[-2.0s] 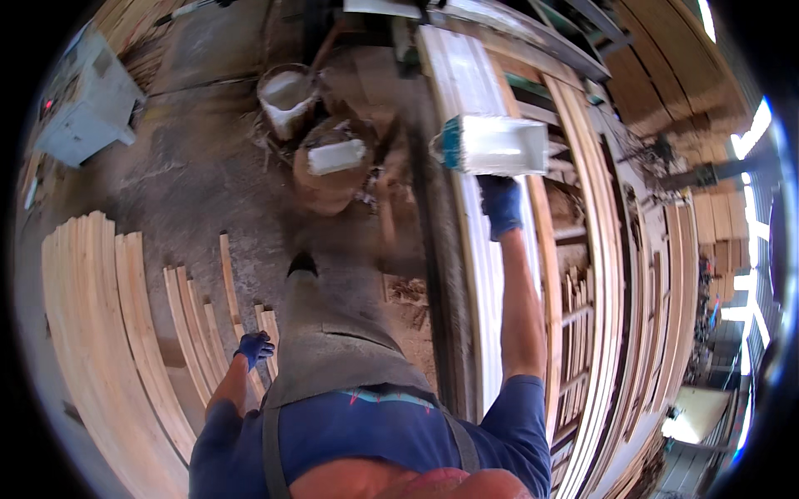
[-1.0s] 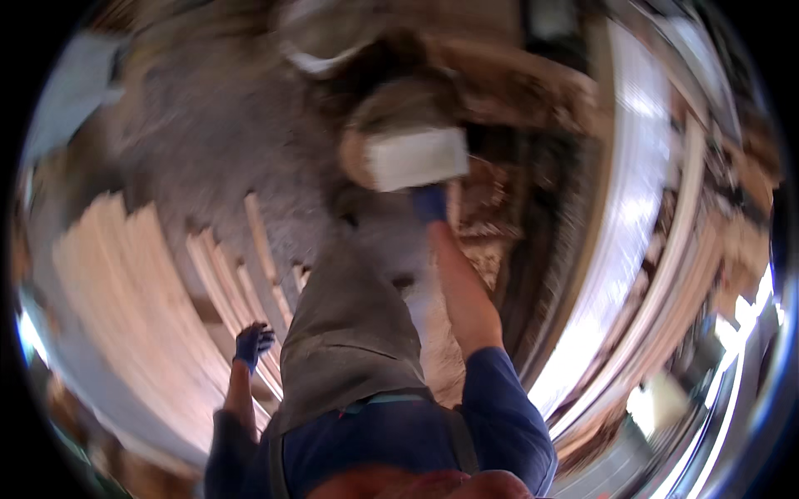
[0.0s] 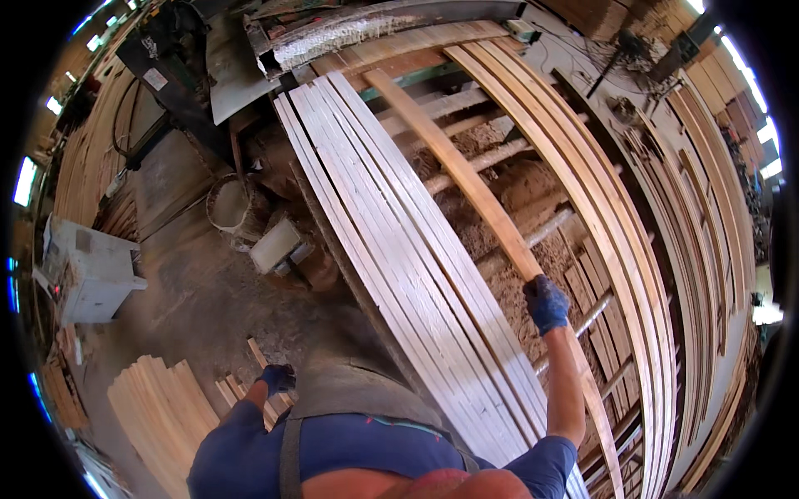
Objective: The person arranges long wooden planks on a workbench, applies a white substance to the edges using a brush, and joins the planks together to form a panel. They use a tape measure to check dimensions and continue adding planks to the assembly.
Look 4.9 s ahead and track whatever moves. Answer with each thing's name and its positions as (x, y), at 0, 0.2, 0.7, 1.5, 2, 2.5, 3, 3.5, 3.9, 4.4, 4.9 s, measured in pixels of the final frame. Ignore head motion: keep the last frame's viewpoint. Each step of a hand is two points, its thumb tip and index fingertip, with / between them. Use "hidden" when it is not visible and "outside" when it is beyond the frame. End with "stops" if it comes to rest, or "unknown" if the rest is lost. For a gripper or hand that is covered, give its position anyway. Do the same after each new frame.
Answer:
long wooden plank: (514, 247) (593, 230) (607, 265) (607, 265) hidden hidden hidden hidden hidden hidden hidden
bunch of glue-edged planks: (449, 268) (449, 268) (456, 311) (561, 298) (582, 255) (579, 238) (543, 295) (543, 248) (565, 239) (586, 209) (540, 181)
left hand: (285, 365)/(295, 370) (285, 347)/(291, 350) (294, 328)/(298, 335) (313, 300)/(315, 307) (306, 305)/(307, 312) (308, 304)/(313, 312) (313, 313)/(317, 317) (300, 327)/(302, 331) (456, 179)/(455, 165) (523, 192)/(525, 184) (358, 280)/(358, 295)
right hand: (531, 285)/(536, 285) (598, 252)/(601, 256) (495, 327)/(485, 324) (542, 331)/(519, 329) (590, 289)/(582, 281) (598, 285)/(589, 276) (528, 341)/(512, 346) (516, 306)/(530, 305) (532, 292)/(544, 293) (556, 272)/(568, 273) (521, 316)/(511, 323)

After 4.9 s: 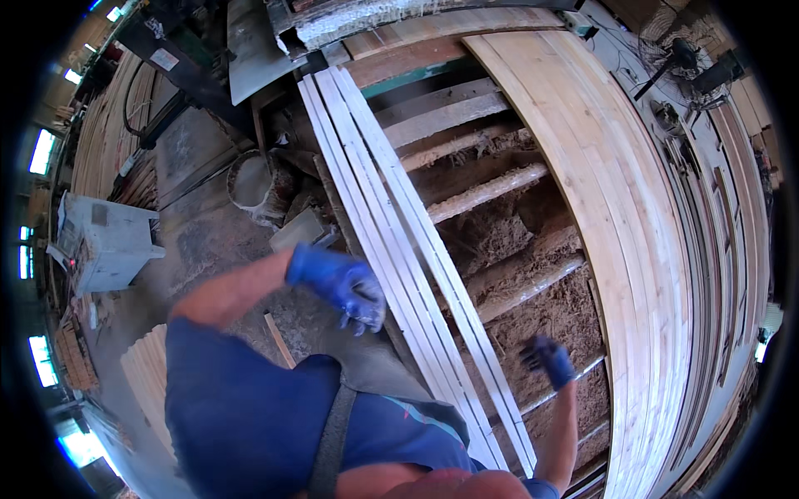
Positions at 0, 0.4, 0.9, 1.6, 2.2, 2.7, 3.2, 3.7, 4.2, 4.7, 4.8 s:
bunch of glue-edged planks: (424, 312) (434, 308) (506, 294) (519, 326) (472, 350) (476, 370) (473, 362) (517, 343) (479, 297) (498, 294) (500, 296)
left hand: (377, 315)/(377, 326) (400, 314)/(401, 321) (484, 272)/(477, 283) (462, 211)/(475, 220) (409, 232)/(420, 239) (406, 228)/(418, 236) (420, 218)/(428, 225) (458, 211)/(466, 226) (454, 237)/(450, 242) (472, 229)/(467, 235) (473, 227)/(469, 233)
right hand: (539, 339)/(527, 343) (492, 374)/(485, 373) (558, 371)/(545, 369) (528, 396)/(525, 376) (547, 356)/(564, 345) (544, 323)/(570, 316) (561, 334)/(567, 332) (520, 399)/(517, 385) (519, 412)/(515, 389) (525, 403)/(523, 386) (529, 403)/(523, 385)

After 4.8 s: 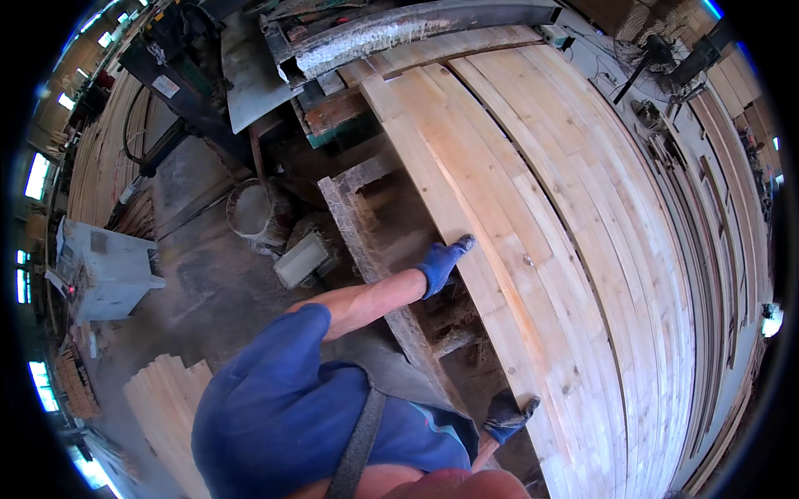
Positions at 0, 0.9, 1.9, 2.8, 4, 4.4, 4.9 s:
long pale wooden plank: hidden (522, 295) (497, 377) (474, 327) (511, 420) (536, 440) (536, 440)
long wooden plank: hidden hidden (561, 347) (543, 303) (542, 388) (551, 374) (552, 358)
left hand: (471, 239)/(466, 246) (502, 222)/(507, 226) (441, 277)/(438, 289) (449, 295)/(441, 313) (394, 83)/(404, 88) (390, 107)/(381, 95) (429, 131)/(414, 113)
right hand: (539, 402)/(531, 386) (537, 417)/(558, 417) (516, 423)/(502, 418) (550, 364)/(567, 352) (532, 462)/(523, 452) (508, 479)/(507, 470) (542, 461)/(543, 443)

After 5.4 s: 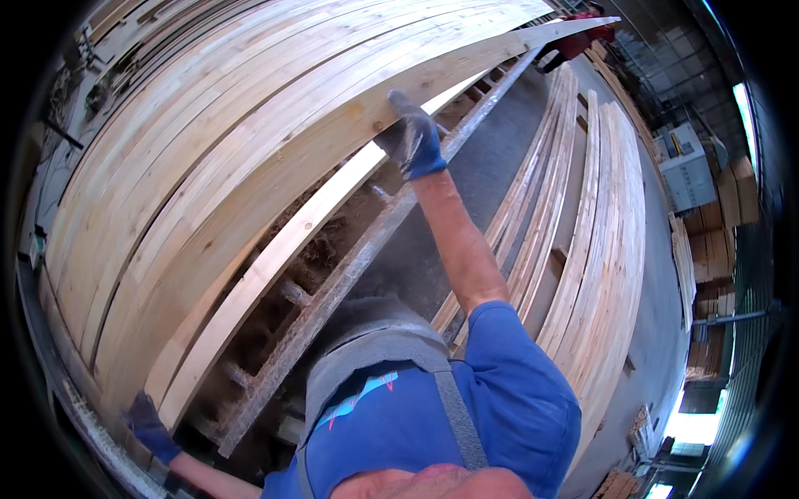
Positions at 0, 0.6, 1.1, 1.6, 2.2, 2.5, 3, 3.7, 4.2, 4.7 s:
long pale wooden plank: (327, 202) (327, 202) (327, 202) (327, 202) (327, 202) (327, 202) (327, 202) (280, 219) (272, 244) (262, 239)
long wooden plank: (343, 131) (454, 196) (551, 263) (568, 312) (564, 325) (547, 272) (547, 272) hidden hidden hidden
left hand: (128, 411)/(130, 396) (279, 362)/(297, 348) (377, 342)/(385, 343) (378, 351)/(382, 354) (369, 354)/(366, 356) (349, 351)/(351, 347) (221, 347)/(242, 331) (228, 323)/(237, 310) (230, 294)/(242, 287) (218, 287)/(230, 281)
right hand: (395, 96)/(388, 95) (369, 295)/(355, 289) (514, 330)/(506, 331) (511, 397)/(506, 397) (512, 398)/(508, 400) (513, 373)/(513, 376) (443, 239)/(436, 232) (387, 165)/(389, 145) (390, 137)/(392, 124) (377, 136)/(374, 125)

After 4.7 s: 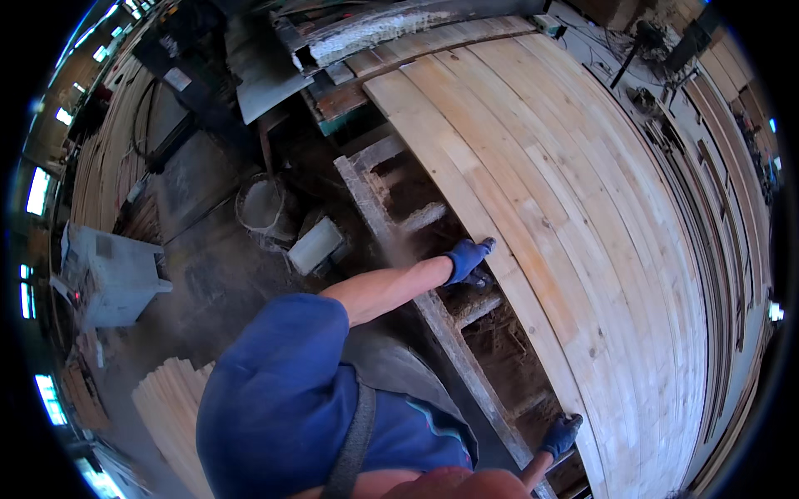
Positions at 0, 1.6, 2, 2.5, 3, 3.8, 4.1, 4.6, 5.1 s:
long pale wooden plank: (522, 299) (438, 156) stops
orange tape measure with yellow blade: hidden hidden hidden hidden hidden (374, 14) (412, 101) (420, 138) (402, 174)
left hand: (494, 240)/(493, 250) (324, 20)/(319, 18) (312, 27)/(307, 24) (310, 33)/(309, 28) (320, 34)/(316, 31) (369, 10)/outside (402, 78)/(429, 90) (400, 125)/(408, 127) (402, 181)/(410, 168)
right hand: (563, 414)/(573, 413) (545, 400)/(549, 403) (540, 401)/(545, 405) (546, 398)/(550, 401) (547, 393)/(549, 394) (564, 341)/(565, 349) (470, 143)/(476, 116) (419, 131)/(430, 117) (406, 177)/(407, 175)

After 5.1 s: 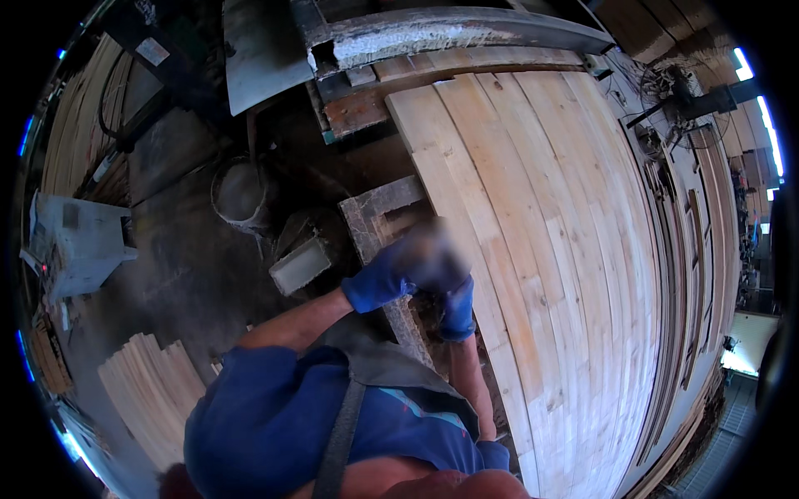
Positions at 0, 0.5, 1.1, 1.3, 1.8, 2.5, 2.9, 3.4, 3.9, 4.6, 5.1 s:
orange tape measure with yellow blade: (427, 256) (432, 267) (430, 267) (433, 260) (372, 195) (483, 85) (485, 72) (423, 85) (368, 117) stops
left hand: (429, 271)/(434, 241) (431, 292)/(444, 244) (435, 280)/(451, 243) (434, 273)/(447, 249) (366, 201)/(367, 199) (493, 84)/(490, 89) (499, 70)/(496, 76) (438, 83)/(428, 90) (376, 113)/(368, 115) stops
right hand: (434, 267)/(432, 254) (442, 265)/(441, 261) (441, 263)/(440, 249) (459, 261)/(459, 249) (676, 274)/(681, 252) (476, 318)/(487, 313) (473, 318)/(484, 317) (479, 318)/(483, 317) (492, 314)/(492, 314) stops

